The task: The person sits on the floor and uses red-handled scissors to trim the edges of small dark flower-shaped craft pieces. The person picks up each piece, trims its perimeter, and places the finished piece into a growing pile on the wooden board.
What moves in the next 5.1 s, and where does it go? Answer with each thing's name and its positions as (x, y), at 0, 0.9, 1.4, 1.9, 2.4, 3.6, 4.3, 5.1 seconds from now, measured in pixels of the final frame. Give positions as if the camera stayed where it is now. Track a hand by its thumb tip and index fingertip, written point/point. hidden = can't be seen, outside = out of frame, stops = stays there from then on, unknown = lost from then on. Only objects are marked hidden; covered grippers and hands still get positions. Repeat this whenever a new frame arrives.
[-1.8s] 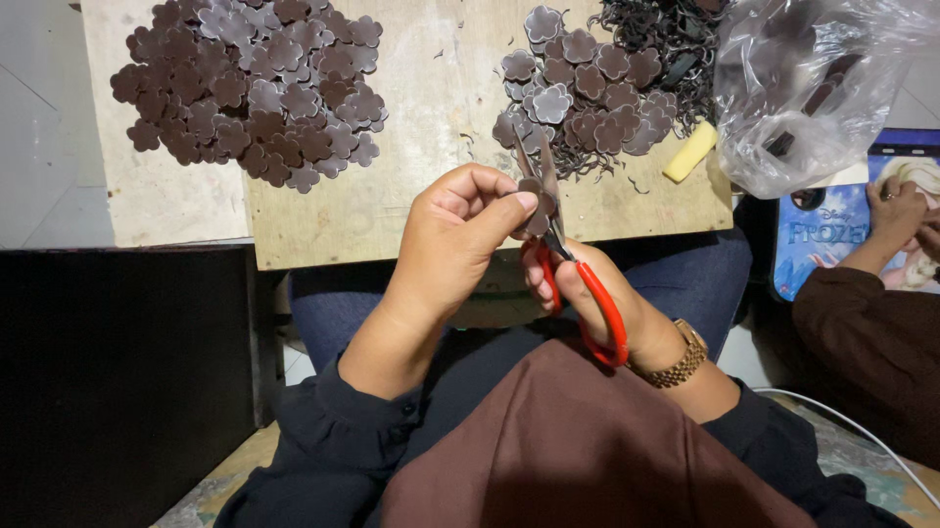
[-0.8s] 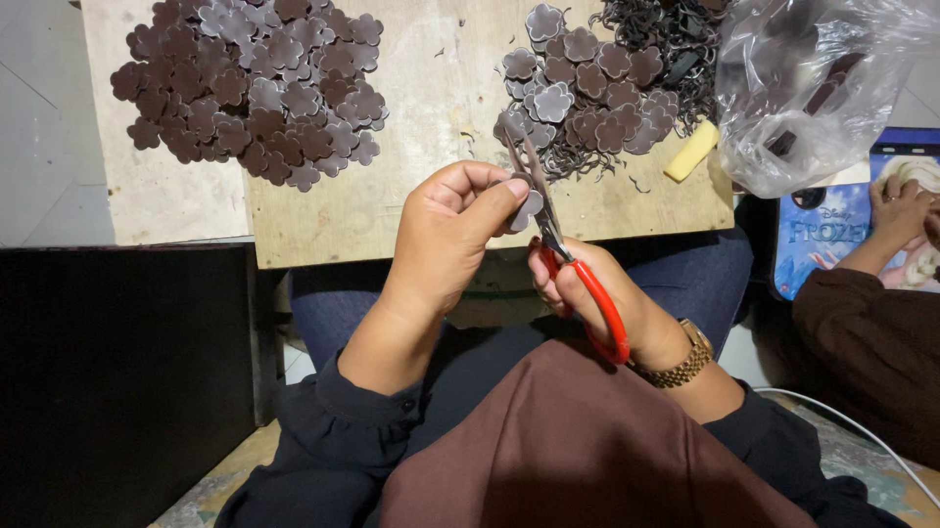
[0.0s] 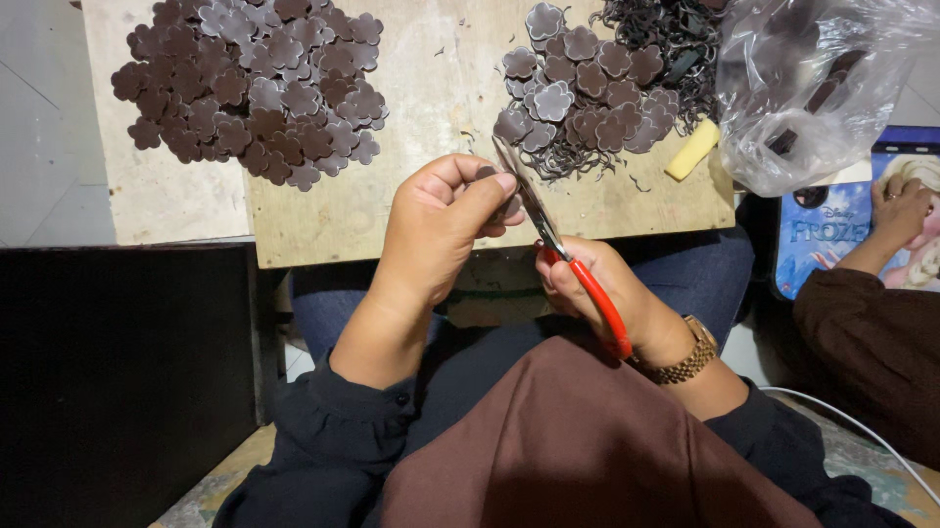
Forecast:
red-handled scissors: (549, 235) (547, 235) (578, 219) (606, 234) (621, 155) (616, 117) (645, 126) (730, 211)
dark brown flower-shaped piece: (499, 198) (487, 179) (440, 159) hidden hidden hidden hidden hidden
dark brown flower-shaped piece: hidden hidden hidden hidden hidden (510, 127) (546, 132) (609, 212)
left hand: (501, 179)/(500, 182) (497, 182)/(488, 170) (452, 160)/(451, 145) (420, 126)/(318, 64) (565, 182)/(492, 93) (506, 124)/(519, 118) (535, 140)/(536, 126) (572, 201)/(584, 215)
right hand: (555, 268)/(554, 287) (554, 257)/(554, 286) (577, 234)/(568, 263) (592, 253)/(583, 267) (592, 174)/(629, 168) (590, 124)/(631, 104) (604, 152)/(610, 152) (619, 219)/(671, 187)

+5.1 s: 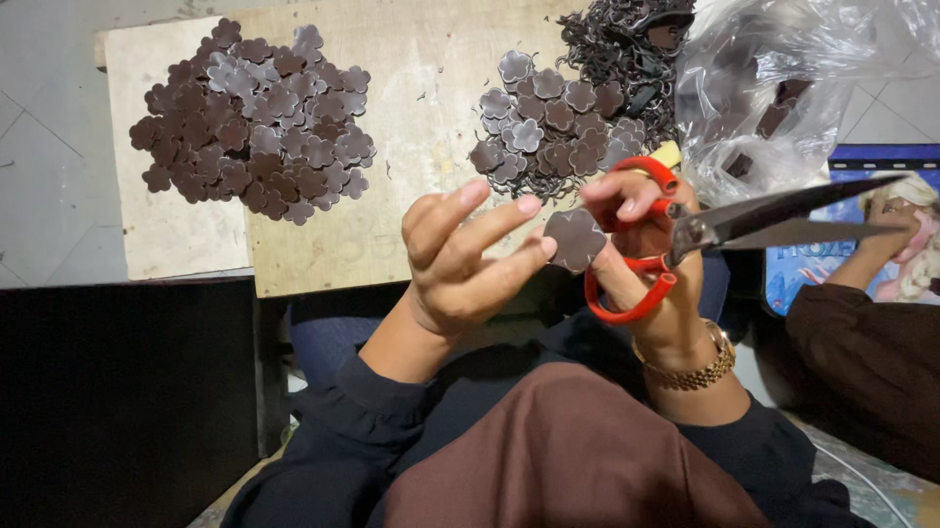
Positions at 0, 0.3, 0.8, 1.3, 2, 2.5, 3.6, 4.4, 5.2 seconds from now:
red-handled scissors: (684, 235) (658, 207) (652, 184) (643, 184) (575, 249) (661, 222) (663, 212) (659, 216) (557, 269)
dark brown flower-shaped piece: (574, 239) (568, 220) (565, 205) (548, 203) (529, 190) (570, 235) (557, 244) (560, 231) (529, 193)
left hand: (539, 231)/(547, 243) (561, 245)/(553, 200) (404, 203)/(508, 136) (532, 208)/(528, 204) (529, 201)/(517, 188) (545, 237)/(561, 226) (539, 235)/(538, 224) (541, 235)/(546, 206) (524, 207)/(508, 202)
right hand: (587, 245)/(630, 214) (585, 238)/(613, 211) (583, 223)/(608, 208) (599, 214)/(598, 214) (566, 274)/(543, 259) (587, 254)/(603, 230) (587, 239)/(600, 226) (587, 241)/(603, 227) (557, 303)/(522, 276)

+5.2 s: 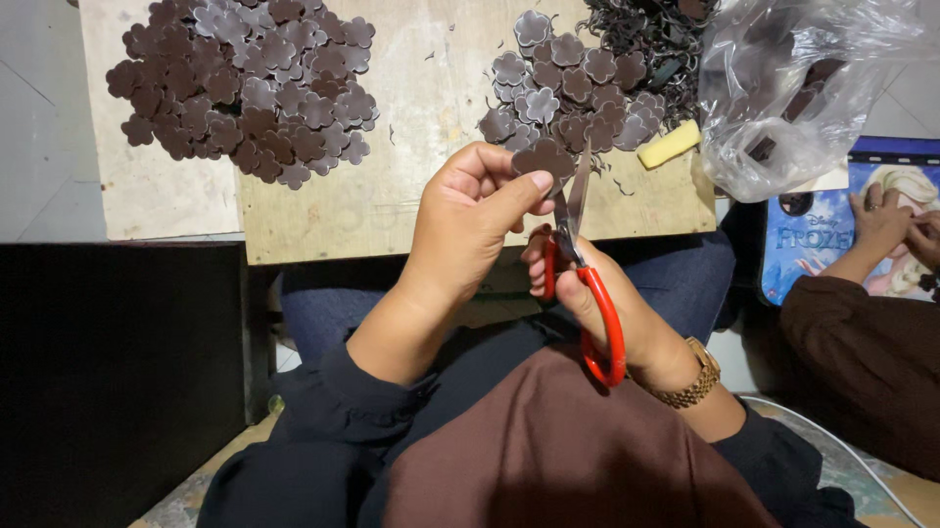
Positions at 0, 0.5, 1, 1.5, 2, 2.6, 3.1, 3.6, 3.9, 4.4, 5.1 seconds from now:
dark brown flower-shaped piece: (543, 164) (551, 168) (554, 164) (544, 171) (549, 179) (545, 179) (548, 191) (557, 206) (561, 211) (570, 211) (554, 203)
left hand: (538, 179)/(520, 173) (549, 184)/(528, 180) (552, 180)/(537, 179) (542, 183)/(530, 180) (546, 193)/(529, 183) (542, 193)/(530, 190) (549, 196)/(540, 185) (559, 209)/(553, 206) (562, 209)/(559, 211) (566, 207)/(559, 214) (553, 199)/(551, 193)
right hand: (568, 282)/(529, 253) (569, 277)/(536, 268) (580, 261)/(543, 272) (569, 270)/(547, 282) (570, 283)/(541, 277) (567, 282)/(541, 281) (579, 282)/(538, 276) (595, 291)/(540, 268) (592, 281)/(544, 274) (585, 273)/(552, 274) (578, 267)/(561, 282)

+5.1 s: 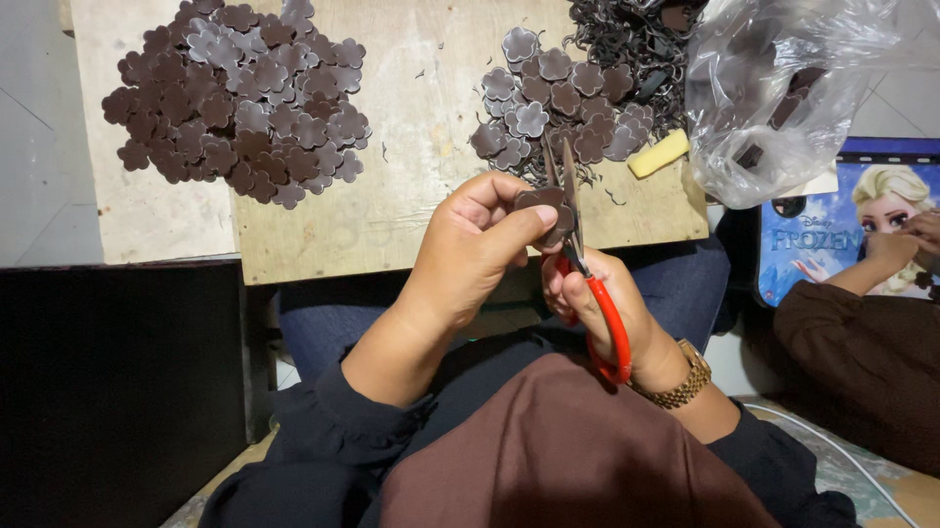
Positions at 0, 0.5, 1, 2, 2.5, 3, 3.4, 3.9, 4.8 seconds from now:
red-handled scissors: (574, 255) (570, 245) (563, 252) (564, 251) (574, 243) (558, 258) (558, 264) stops
dark brown flower-shaped piece: (545, 216) (522, 195) (524, 201) (527, 196) (516, 184) (513, 198) (516, 205) (514, 211) (512, 214)
left hand: (544, 212)/(541, 206) (528, 197)/(528, 194) (531, 194)/(530, 205) (532, 198)/(531, 211) (523, 191)/(525, 189) (523, 208)/(513, 180) (522, 216)/(503, 182) (520, 225)/(500, 183) (519, 224)/(497, 184)
right hand: (570, 278)/(555, 293) (568, 269)/(542, 277) (562, 287)/(531, 284) (560, 278)/(534, 282) (568, 266)/(547, 278) (560, 288)/(532, 288) (560, 304)/(528, 287) (563, 311)/(525, 297) (560, 299)/(546, 317)

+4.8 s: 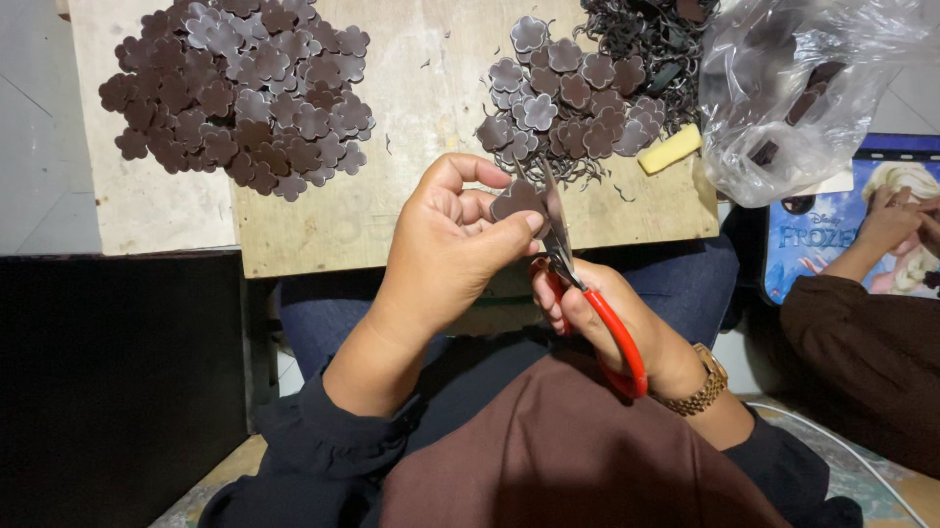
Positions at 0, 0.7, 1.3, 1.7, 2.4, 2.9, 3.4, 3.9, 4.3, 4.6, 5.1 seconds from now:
dark brown flower-shaped piece: (520, 208) (515, 212) (519, 213) (514, 207) (515, 206) (508, 205) (506, 206) (523, 224) (537, 233) (537, 232) (541, 220)
left hand: (527, 219)/(504, 178) (526, 223)/(496, 187) (527, 222)/(495, 189) (522, 218)/(491, 188) (521, 217)/(489, 187) (516, 216)/(487, 185) (507, 215)/(478, 183) (529, 229)/(519, 215) (540, 234)/(533, 232) (538, 231)/(534, 232) (538, 219)/(529, 226)
right hand: (568, 297)/(552, 314) (579, 311)/(546, 317) (590, 325)/(532, 317) (587, 315)/(546, 318) (586, 322)/(531, 310) (573, 305)/(553, 319) (568, 303)/(560, 319) (572, 322)/(526, 297) (585, 321)/(523, 292) (582, 309)/(524, 288) (573, 299)/(523, 293)

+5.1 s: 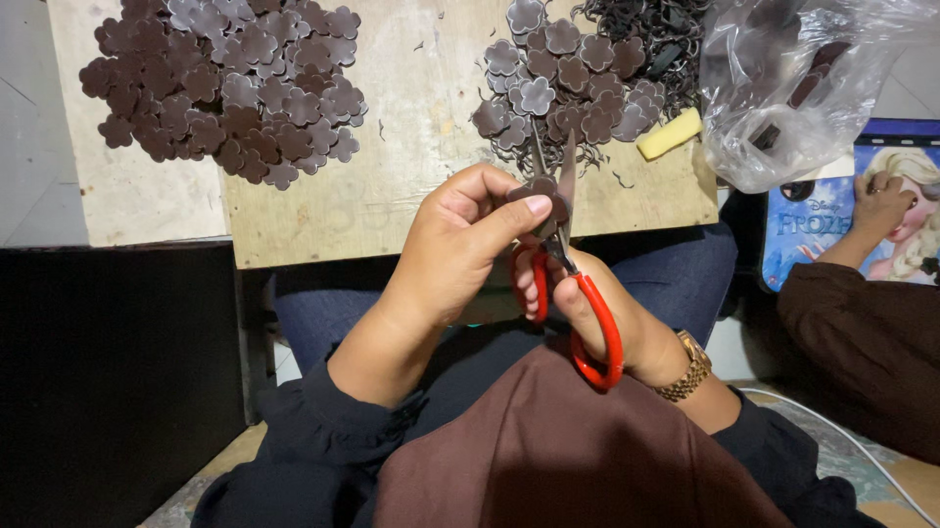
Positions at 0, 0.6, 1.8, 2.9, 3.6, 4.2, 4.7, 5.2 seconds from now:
red-handled scissors: (558, 251) (560, 243) (556, 237) (547, 240) (547, 234) (547, 233) (542, 241) (540, 232)
dark brown flower-shaped piece: (538, 205) (532, 201) (512, 190) (499, 183) (505, 179) (497, 181) (497, 175) (500, 168)
left hand: (534, 204)/(525, 212) (531, 199)/(525, 200) (512, 182)/(511, 187) (505, 176)/(510, 183) (513, 175)/(515, 185) (505, 176)/(507, 180) (510, 177)/(509, 185) (514, 174)/(515, 182)
right hand: (570, 286)/(519, 281) (568, 271)/(540, 291) (563, 265)/(551, 293) (550, 274)/(533, 286) (551, 260)/(532, 284) (554, 259)/(545, 290) (544, 276)/(524, 281) (541, 261)/(525, 282)

